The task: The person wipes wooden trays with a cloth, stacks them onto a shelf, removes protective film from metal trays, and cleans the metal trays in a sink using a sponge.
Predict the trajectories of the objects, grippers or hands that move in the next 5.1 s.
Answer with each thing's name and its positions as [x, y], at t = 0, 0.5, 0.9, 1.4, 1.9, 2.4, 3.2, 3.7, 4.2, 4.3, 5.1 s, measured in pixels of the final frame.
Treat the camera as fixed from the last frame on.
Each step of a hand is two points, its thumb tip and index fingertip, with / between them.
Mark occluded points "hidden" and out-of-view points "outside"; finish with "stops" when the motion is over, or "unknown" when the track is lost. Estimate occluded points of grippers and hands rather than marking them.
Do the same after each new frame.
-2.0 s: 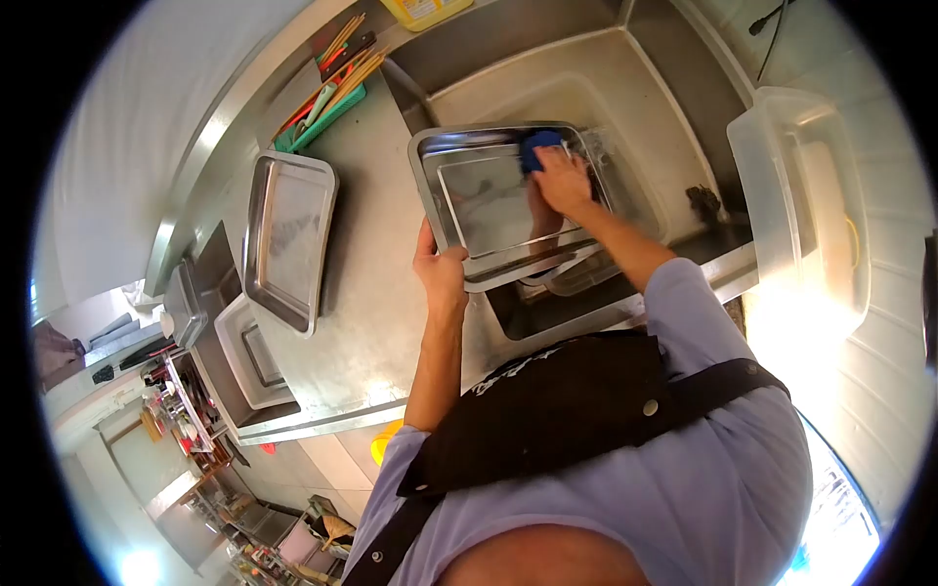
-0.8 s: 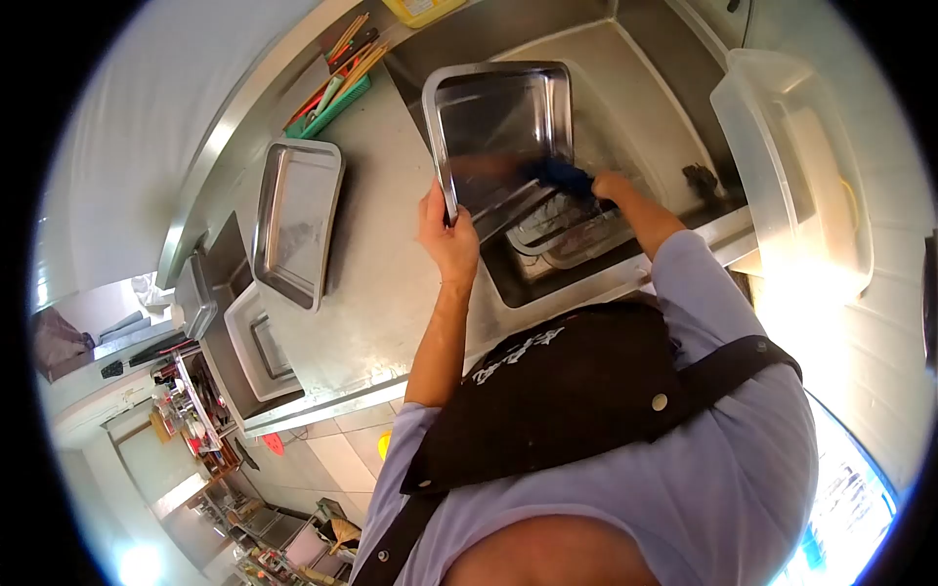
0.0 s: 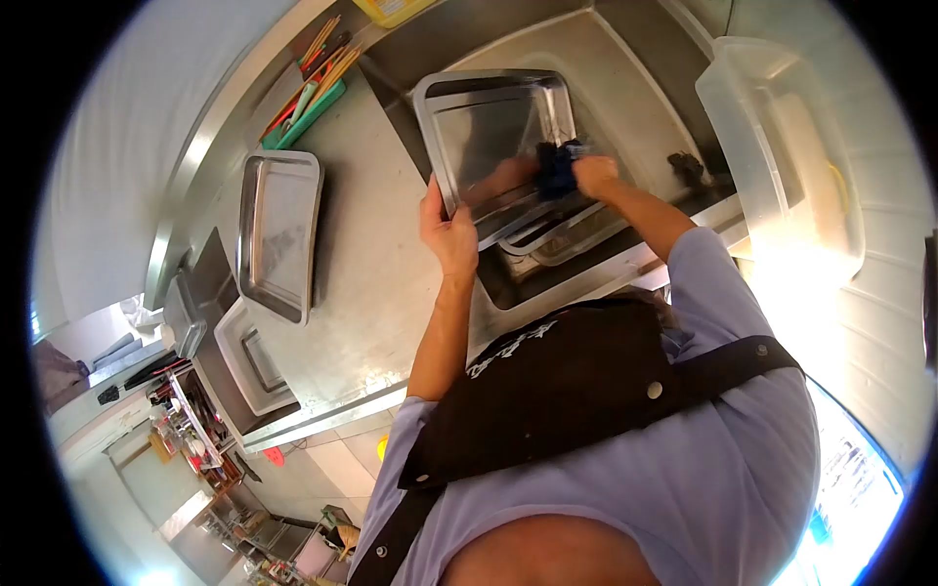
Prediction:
rectangular stainless steel tray: [495, 151] [500, 156] [500, 165] [498, 173] [509, 172] [522, 169] [521, 175] [530, 176] [529, 173] [527, 168] [533, 175]
blue cleaning cloth: [563, 167] [468, 180] [558, 157] [439, 138] [550, 144] [477, 168] [485, 132] [527, 137] [527, 113] [556, 123] [524, 185]
left hand: [462, 206]/[439, 175] [465, 207]/[439, 171] [471, 215]/[443, 180] [468, 228]/[438, 188] [486, 228]/[454, 189] [497, 228]/[469, 185] [500, 228]/[472, 187] [513, 227]/[479, 185] [511, 225]/[478, 185] [511, 224]/[478, 184] [518, 207]/[497, 181]
right hand: [580, 177]/[579, 174] [490, 202]/[477, 186] [559, 170]/[551, 156] [459, 141]/[455, 119] [567, 157]/[560, 147] [505, 208]/[503, 190] [490, 155]/[490, 137] [531, 127]/[533, 120] [537, 122]/[533, 102] [563, 127]/[559, 109] [531, 226]/[529, 213]

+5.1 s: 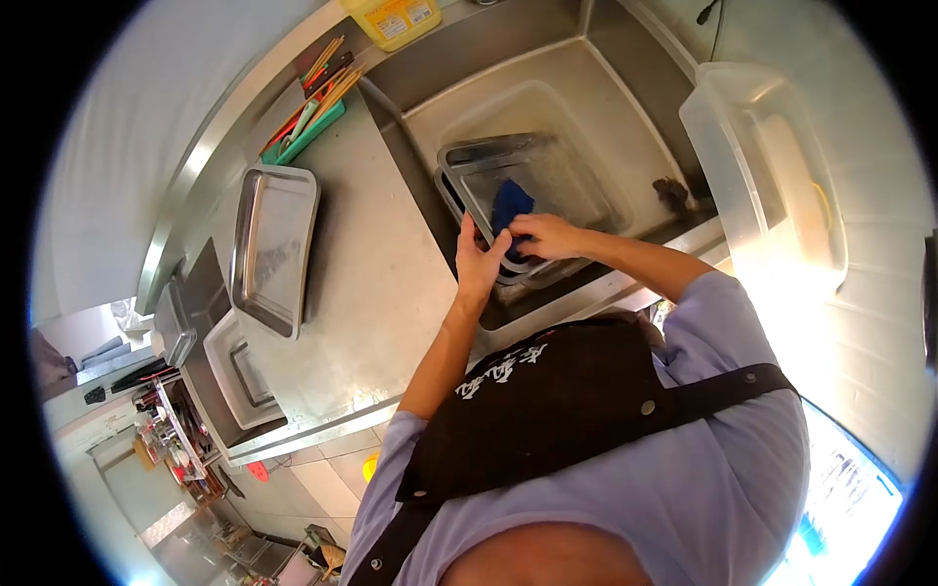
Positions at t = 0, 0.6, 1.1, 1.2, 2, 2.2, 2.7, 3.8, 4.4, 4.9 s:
rectangular stainless steel tray: [520, 199] [552, 215] [475, 162] [448, 172] [446, 195] [464, 194] [471, 196] [473, 179] [472, 182] [488, 170]
blue cleaning cloth: [511, 209] [591, 209] [598, 132] [594, 145] [526, 184] [452, 223] [516, 124] [521, 206] [500, 199] [485, 194]
left hand: [505, 230]/[485, 204] [507, 182]/[507, 146] [355, 133]/[367, 151] [320, 152]/[345, 163] [368, 214]/[391, 212] [390, 213]/[411, 211] [401, 219]/[420, 223] [394, 190]/[414, 183] [392, 193]/[416, 186] [420, 175]/[447, 171]
right hand: [518, 248]/[516, 236] [564, 242]/[559, 217] [604, 110]/[582, 125] [596, 120]/[582, 132] [529, 190]/[527, 179] [460, 242]/[456, 223] [514, 129]/[527, 125] [533, 231]/[526, 230] [581, 212]/[581, 204] [511, 226]/[502, 215]

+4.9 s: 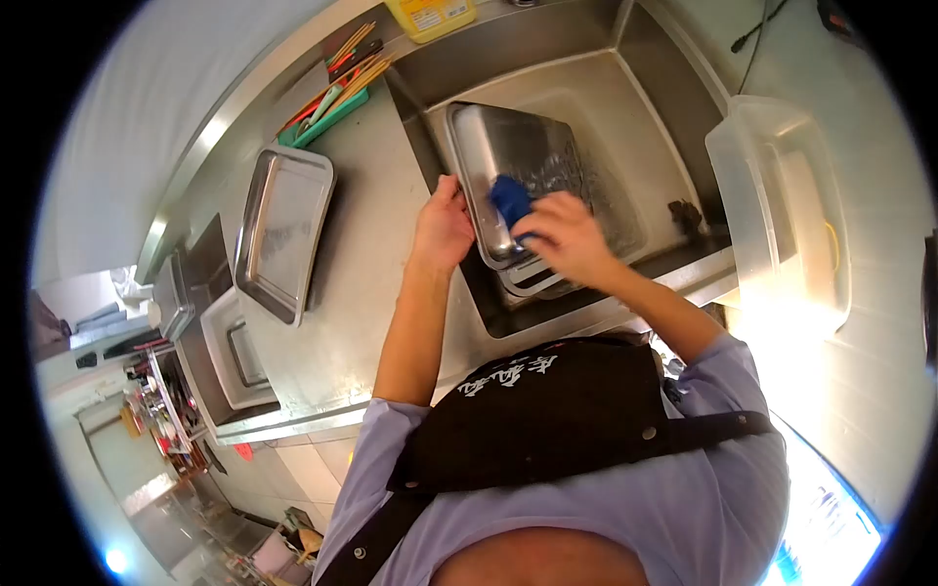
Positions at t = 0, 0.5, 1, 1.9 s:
rectangular stainless steel tray: [516, 179] [526, 206] [480, 177] [491, 199]
blue cleaning cloth: [511, 204] [487, 120] [578, 194] [564, 115]
left hand: [446, 177]/[474, 175] [459, 188]/[478, 201] [387, 219]/[407, 238] [420, 218]/[444, 231]
right hand: [534, 240]/[527, 228] [487, 114]/[493, 113] [582, 204]/[587, 203] [556, 92]/[562, 88]

